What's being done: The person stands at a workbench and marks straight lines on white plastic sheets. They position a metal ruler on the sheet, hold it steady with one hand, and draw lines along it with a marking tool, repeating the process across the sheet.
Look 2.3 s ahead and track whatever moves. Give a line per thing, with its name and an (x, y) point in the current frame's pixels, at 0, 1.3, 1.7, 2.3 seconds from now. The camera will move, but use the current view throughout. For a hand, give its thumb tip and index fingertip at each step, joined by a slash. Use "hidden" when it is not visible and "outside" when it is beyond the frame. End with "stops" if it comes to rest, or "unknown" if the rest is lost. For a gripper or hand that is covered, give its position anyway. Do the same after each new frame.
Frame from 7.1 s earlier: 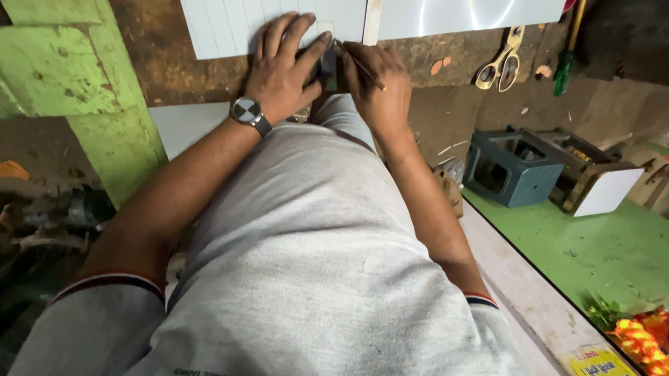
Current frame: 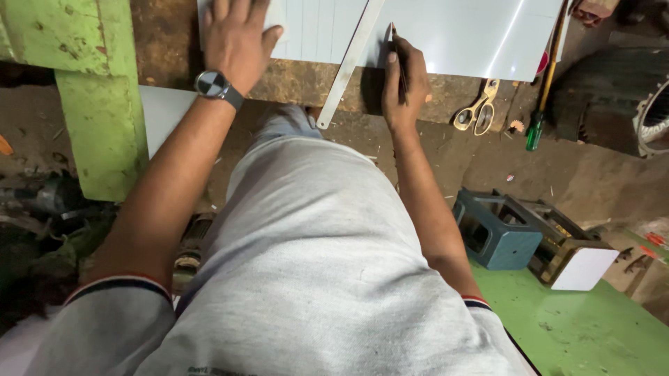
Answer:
pencil: (398, 61) hidden hidden (388, 108)

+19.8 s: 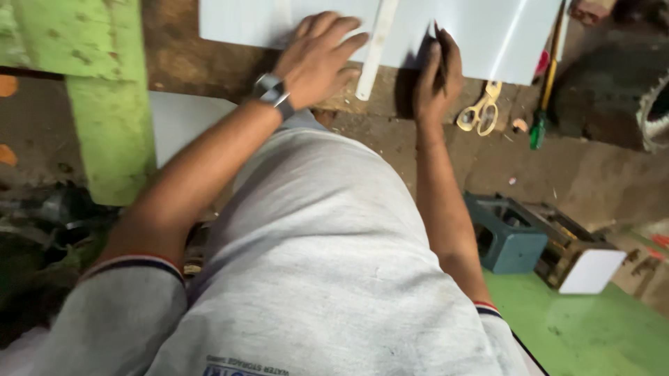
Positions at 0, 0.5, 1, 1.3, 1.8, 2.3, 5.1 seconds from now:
pencil: (441, 59) (437, 57) (436, 58) (435, 59) (433, 59) (432, 63) (423, 35)
small translucent plastic strip: (284, 19) (284, 19) (284, 19) (284, 19) (288, 22) (297, 36) hidden
left hand: (355, 74)/(365, 36) (206, 35)/(213, 10) (232, 45)/(246, 30) (246, 50)/(263, 41) (270, 56)/(287, 50) (293, 60)/(308, 53) unknown
right hand: (437, 42)/(443, 27) (435, 43)/(442, 30) (434, 45)/(441, 32) (433, 45)/(439, 32) (431, 46)/(436, 33) (430, 47)/(434, 35) (418, 19)/(416, 6)

